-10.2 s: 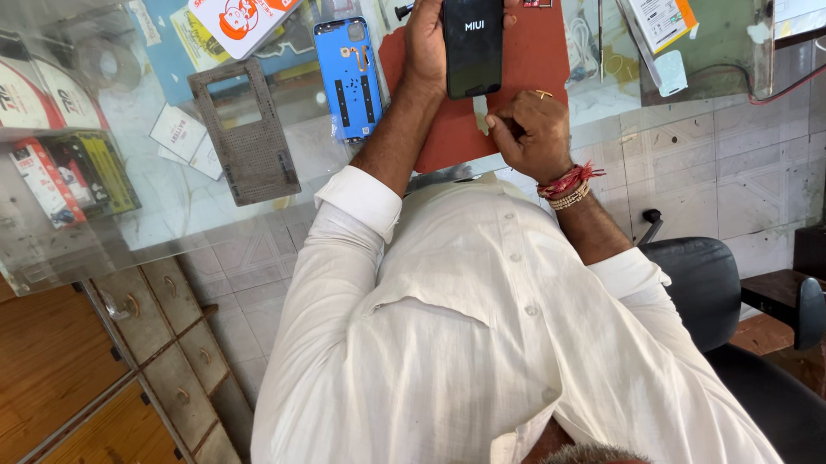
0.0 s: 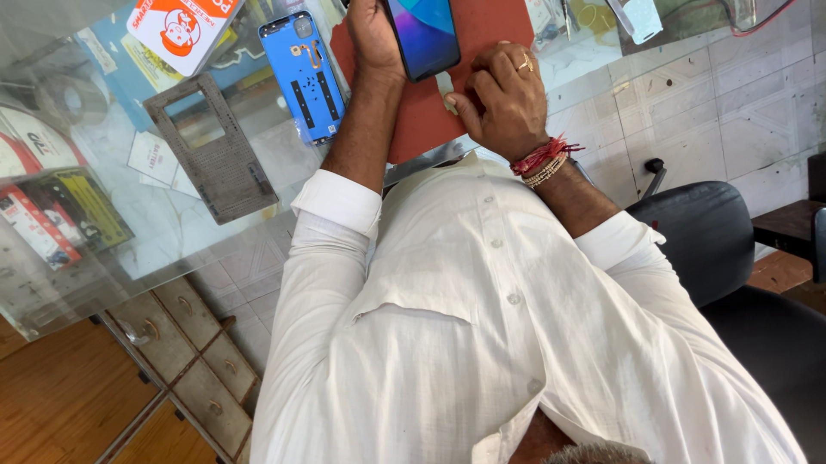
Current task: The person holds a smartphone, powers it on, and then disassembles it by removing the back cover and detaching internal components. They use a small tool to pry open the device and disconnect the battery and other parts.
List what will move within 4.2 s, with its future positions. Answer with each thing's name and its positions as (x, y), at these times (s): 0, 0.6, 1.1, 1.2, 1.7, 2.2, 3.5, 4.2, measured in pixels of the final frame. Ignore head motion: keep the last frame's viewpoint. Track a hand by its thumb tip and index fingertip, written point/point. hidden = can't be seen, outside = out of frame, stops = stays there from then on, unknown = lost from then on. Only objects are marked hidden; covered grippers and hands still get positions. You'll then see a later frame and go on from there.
smartphone with open back: (421, 26) (419, 13) (423, 14) (422, 14) outside outside outside outside
right hand: (448, 94)/(473, 89) (444, 96)/(473, 92) (446, 96)/(474, 90) (443, 95)/(471, 89) (423, 70)/(465, 66) (387, 50)/(431, 25) (386, 58)/(441, 18) (385, 49)/(441, 18)

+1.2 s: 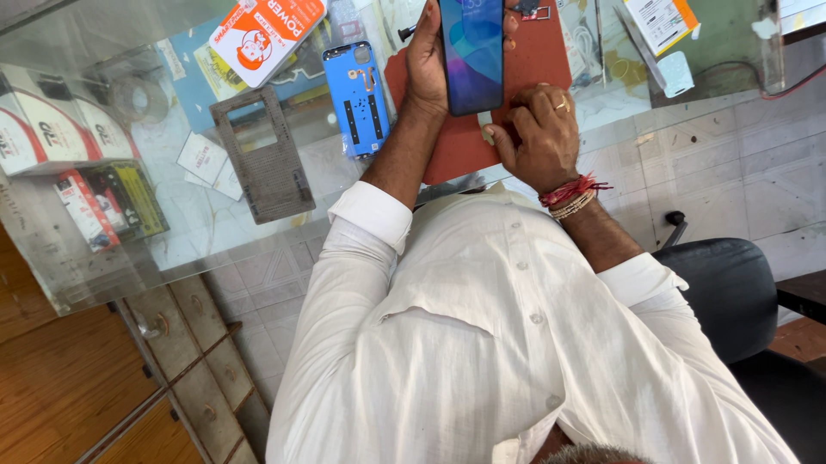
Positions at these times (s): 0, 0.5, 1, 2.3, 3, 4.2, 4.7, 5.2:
smartphone with open back: (474, 54) (468, 34) (463, 32) (473, 32) (472, 28) (483, 50) (498, 67) (504, 83)
left hand: (424, 7)/outside outside (426, 0)/outside (438, 2)/outside (438, 2)/outside outside (475, 12)/(488, 16) (501, 30)/(498, 31)
right hand: (484, 127)/(511, 124) (471, 102)/(509, 102) (438, 83)/(480, 65) (437, 89)/(489, 59) (437, 82)/(489, 59) (464, 208)/(485, 167) (474, 155)/(495, 118) (503, 142)/(510, 111)

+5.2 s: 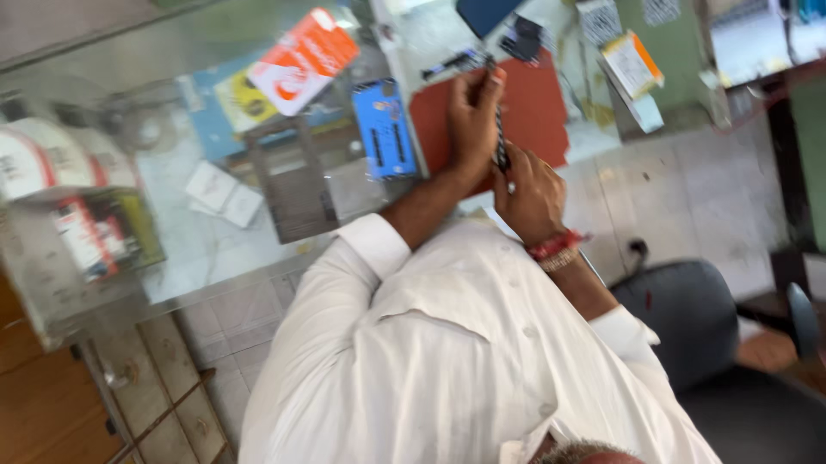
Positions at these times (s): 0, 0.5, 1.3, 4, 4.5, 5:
smartphone with open back: (498, 119) (504, 119) (506, 135) (492, 100) stops
black plastic motherboard cover: (521, 39) (521, 39) (521, 39) (521, 39) (536, 29) (538, 73)
left hand: (494, 74)/(490, 75) (487, 125)/(470, 102) (486, 156)/(484, 106) (537, 104)/(551, 82) (478, 105)/(489, 112) (457, 115)/(454, 117)
right hand: (498, 170)/(505, 142) (531, 161)/(531, 144) (531, 160)/(535, 135) unknown

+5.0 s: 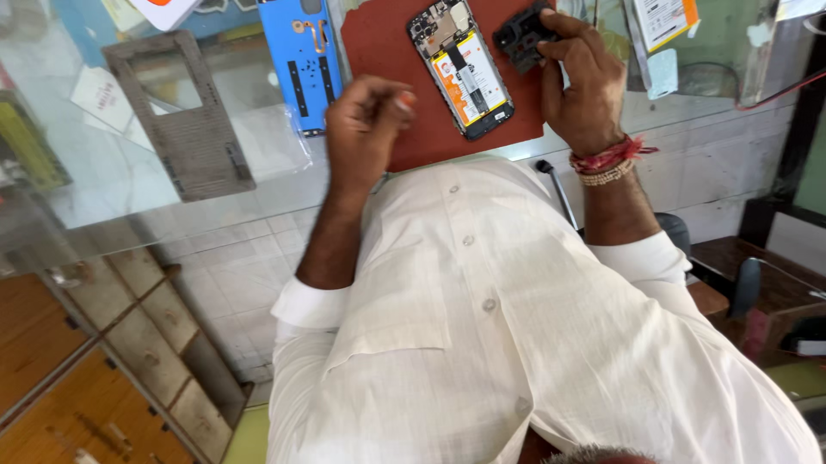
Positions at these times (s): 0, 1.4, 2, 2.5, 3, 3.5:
black plastic motherboard cover: (525, 36) (501, 33) (444, 34) (442, 36) (426, 32) (425, 32)
left hand: (409, 95)/(406, 93) (453, 135)/(451, 102) (420, 118)/(408, 91) (418, 119)/(403, 97) (423, 118)/(410, 84) (412, 98)/(406, 70)
right hand: (552, 54)/(549, 50) (523, 12)/(534, 11) (474, 12)/(478, 1) (461, 16)/(466, 7) (447, 16)/(454, 7) (436, 18)/(458, 9)

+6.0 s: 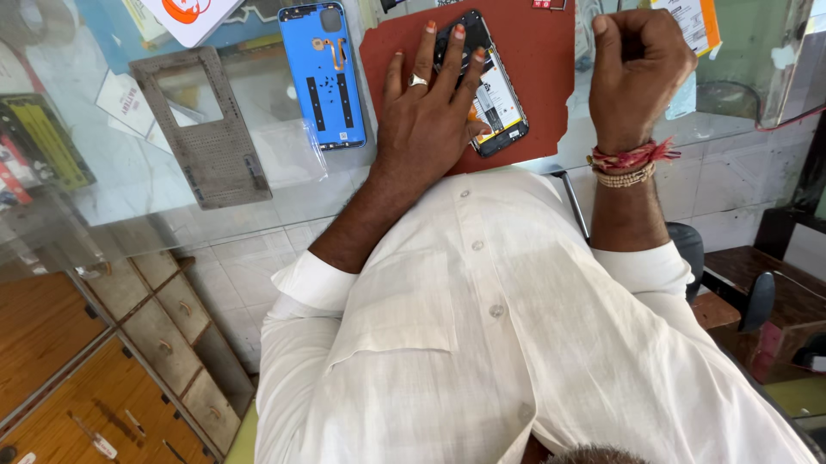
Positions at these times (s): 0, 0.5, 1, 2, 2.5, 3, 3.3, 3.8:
smartphone with open back: (484, 85) (484, 85) (484, 85) (484, 85) (462, 74) (452, 77) (435, 84) (392, 72)
small dark blue screwdriver: hidden hidden hidden (530, 62) (487, 93) (471, 91) (440, 82) (406, 87)
left hand: (489, 133)/(476, 52) (491, 143)/(483, 66) (473, 138)/(458, 54) (321, 142)/(259, 118) (377, 405)/(375, 421) outside (270, 439)/(235, 447) (299, 208)/(266, 153)

